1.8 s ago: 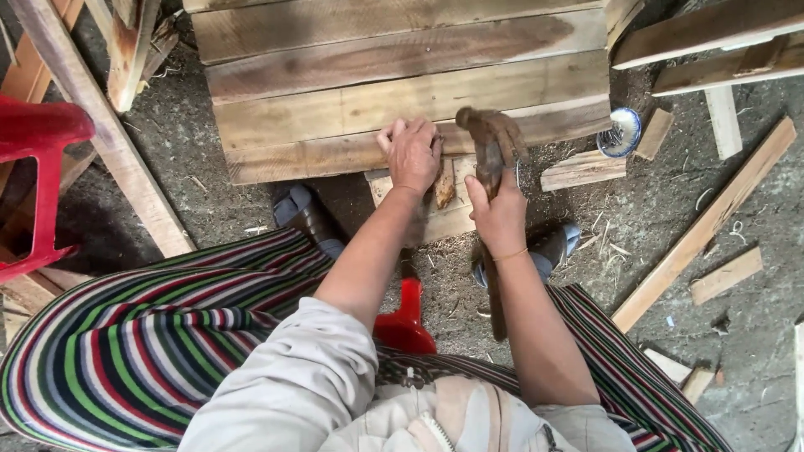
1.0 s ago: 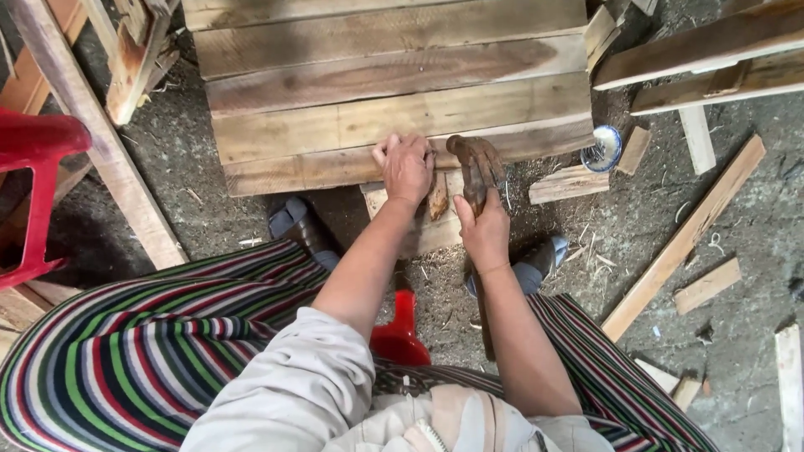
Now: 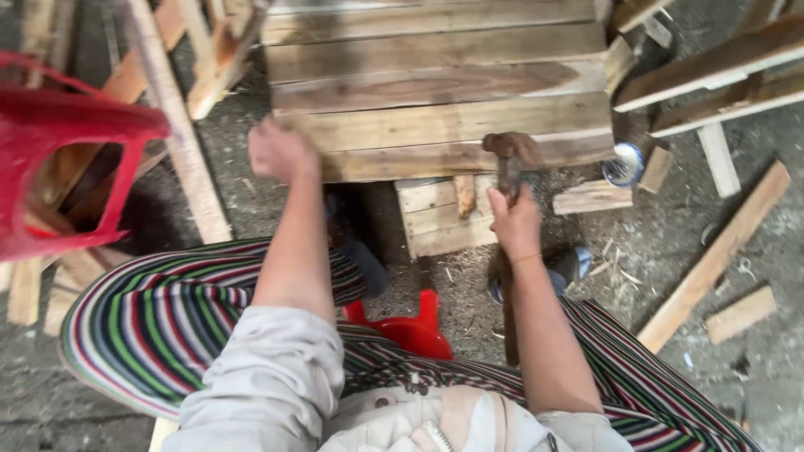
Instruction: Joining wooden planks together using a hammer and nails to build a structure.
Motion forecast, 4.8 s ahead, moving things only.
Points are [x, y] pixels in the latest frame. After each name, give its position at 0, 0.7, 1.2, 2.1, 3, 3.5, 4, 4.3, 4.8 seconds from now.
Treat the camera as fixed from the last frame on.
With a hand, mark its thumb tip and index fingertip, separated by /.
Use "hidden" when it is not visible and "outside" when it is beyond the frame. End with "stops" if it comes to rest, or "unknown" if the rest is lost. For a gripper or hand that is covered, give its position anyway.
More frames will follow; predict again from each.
claw hammer with wooden handle: [509, 188] [491, 185] [510, 170] [492, 187] [503, 179] [499, 183] [500, 177] [498, 174] [511, 168]
left hand: [280, 129]/[273, 122] [292, 144]/[280, 148] [289, 148]/[285, 149] [293, 153]/[285, 152] [462, 159]/[461, 149] [463, 156]/[461, 152] stops
right hand: [489, 190]/[505, 195] [469, 188]/[490, 192] [493, 168]/[506, 172] [470, 193]/[494, 196] [491, 178]/[498, 190] [489, 179]/[493, 192] [492, 174]/[499, 185] [480, 175]/[501, 179] [494, 169]/[512, 175]

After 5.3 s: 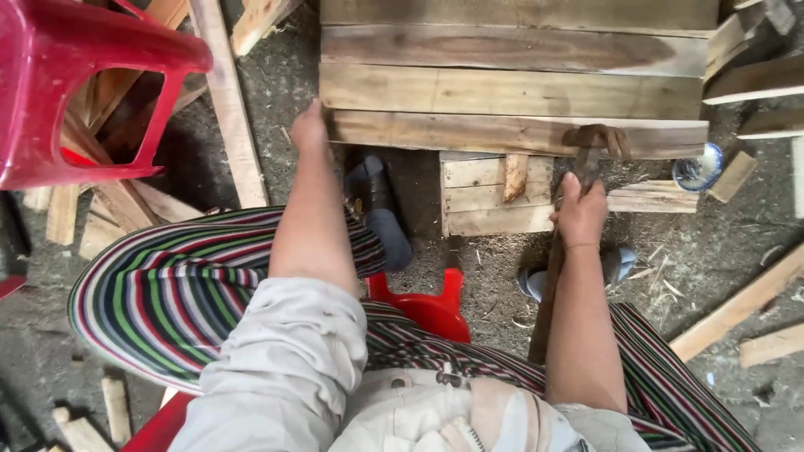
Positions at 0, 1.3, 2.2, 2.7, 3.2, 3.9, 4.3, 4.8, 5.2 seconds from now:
claw hammer with wooden handle: [580, 186] [556, 169] [602, 162] [601, 165] [555, 166] [560, 154] [553, 170] stops
wooden plank panel: [513, 60] [498, 66] [501, 57] [498, 63] [499, 66] [499, 66] [497, 65] [506, 64] [506, 64]
left hand: [323, 98]/[320, 116] [326, 105]/[318, 106] [324, 107]/[317, 107] [329, 105]/[321, 106] [325, 104]/[319, 104] [325, 104]/[318, 104] [323, 105]/[318, 107] [464, 153]/[498, 105] [502, 162]/[509, 101]
right hand: [569, 176]/[575, 189] [538, 171]/[550, 180] [575, 157]/[596, 157] [588, 160]/[593, 162] [538, 161]/[552, 173] [540, 152]/[556, 163] [539, 161]/[551, 173] stops

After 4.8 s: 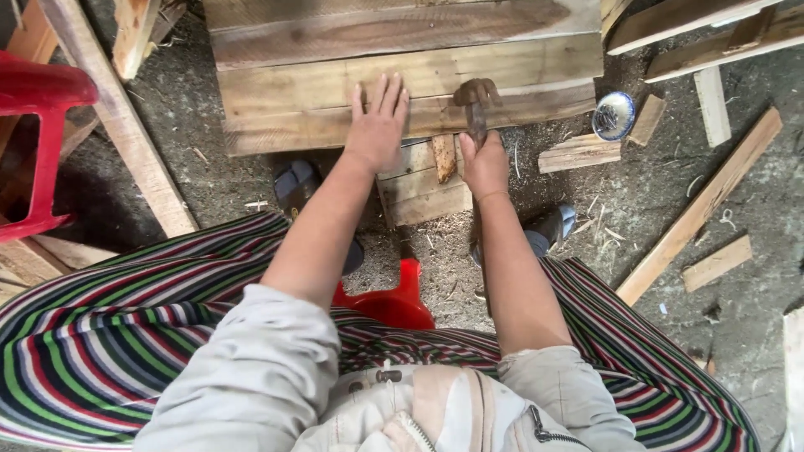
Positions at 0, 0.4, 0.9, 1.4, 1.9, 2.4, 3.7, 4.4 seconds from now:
claw hammer with wooden handle: [477, 138] [478, 142] [483, 143] [494, 134] [500, 127] [476, 141] [463, 142] [520, 125]
left hand: [387, 143]/[410, 88] [426, 144]/[420, 82] [414, 142]/[423, 88] [406, 127]/[423, 88] [415, 131]/[419, 95] [422, 143]/[419, 98] [422, 136]/[416, 97] [424, 133]/[421, 95]
right hand: [462, 134]/[471, 147] [463, 136]/[476, 145] [461, 141]/[475, 149] [473, 136]/[486, 134] [476, 128]/[505, 115] [453, 142]/[468, 143] [439, 142]/[463, 143] [491, 121]/[509, 115]

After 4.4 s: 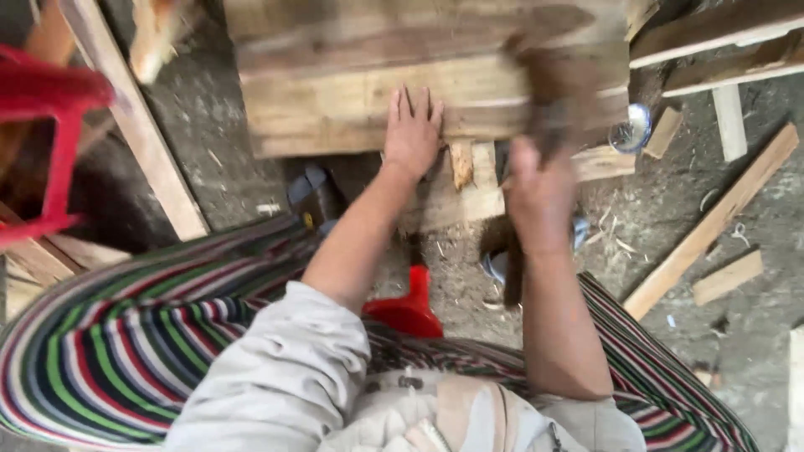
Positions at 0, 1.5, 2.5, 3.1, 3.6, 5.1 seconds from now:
claw hammer with wooden handle: [543, 141] [495, 243] [474, 254] stops
wooden plank panel: [432, 56] [432, 56] [454, 23] [460, 4] outside [456, 39]
left hand: [442, 143]/[440, 105] [268, 94]/[237, 99] [263, 122]/[261, 124] [264, 122]/[266, 131] stops
right hand: [518, 141]/[535, 134] [494, 223]/[519, 223] [553, 118]/[538, 115] [619, 83]/[617, 94] [632, 79]/[628, 82] [447, 177]/[475, 172]

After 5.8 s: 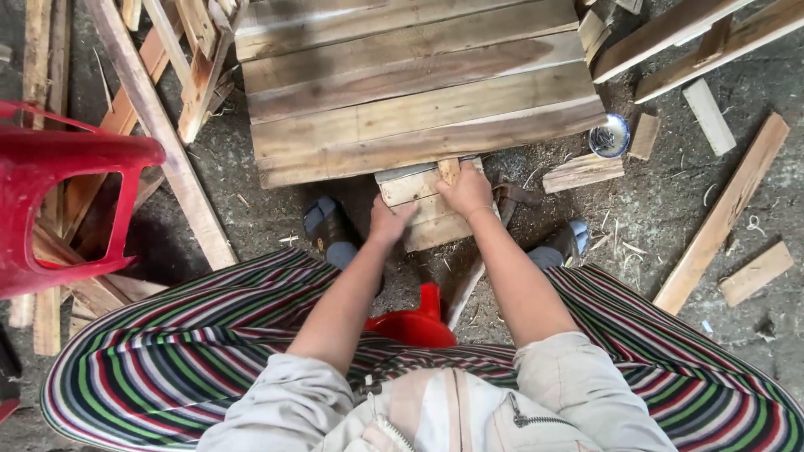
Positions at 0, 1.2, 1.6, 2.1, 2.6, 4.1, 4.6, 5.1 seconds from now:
small slatted wooden support block: [430, 203] [433, 212] [434, 212] [428, 211] [425, 210] [439, 200] [410, 204] [409, 203]
left hand: [419, 207]/[391, 194] [421, 219]/[387, 207] [413, 214]/[385, 210] [409, 202]/[381, 203] [405, 201]/[379, 202] [446, 217]/[422, 179] [447, 193]/[434, 192] [449, 180]/[434, 180]
right hand: [435, 185]/[455, 176] [432, 189]/[450, 183] [425, 182]/[451, 186] [429, 186]/[448, 184] [428, 188]/[447, 184] [466, 178]/[478, 174] [453, 203]/[456, 200] [433, 250]/[448, 212]

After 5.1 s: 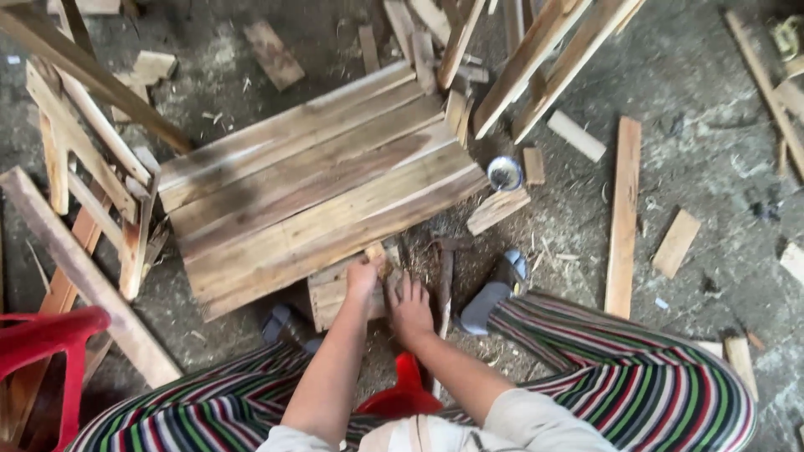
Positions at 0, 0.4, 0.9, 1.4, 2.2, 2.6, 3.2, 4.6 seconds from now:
small slatted wooden support block: [349, 289] [378, 288] [383, 287] [384, 291] [377, 293] stops
left hand: [384, 255]/[373, 259] [382, 262]/[375, 264] [376, 262]/[366, 264] [375, 265]/[365, 266] [228, 290]/[213, 268] [315, 410]/[321, 351] outside [245, 368]/[255, 345]
right hand: [390, 323]/[392, 284] [437, 282]/[403, 264] [443, 263]/[434, 247] [517, 220]/[512, 199] [563, 193]/[557, 170] [549, 206]/[544, 184] [541, 209]/[537, 185] [581, 98]/[626, 35]

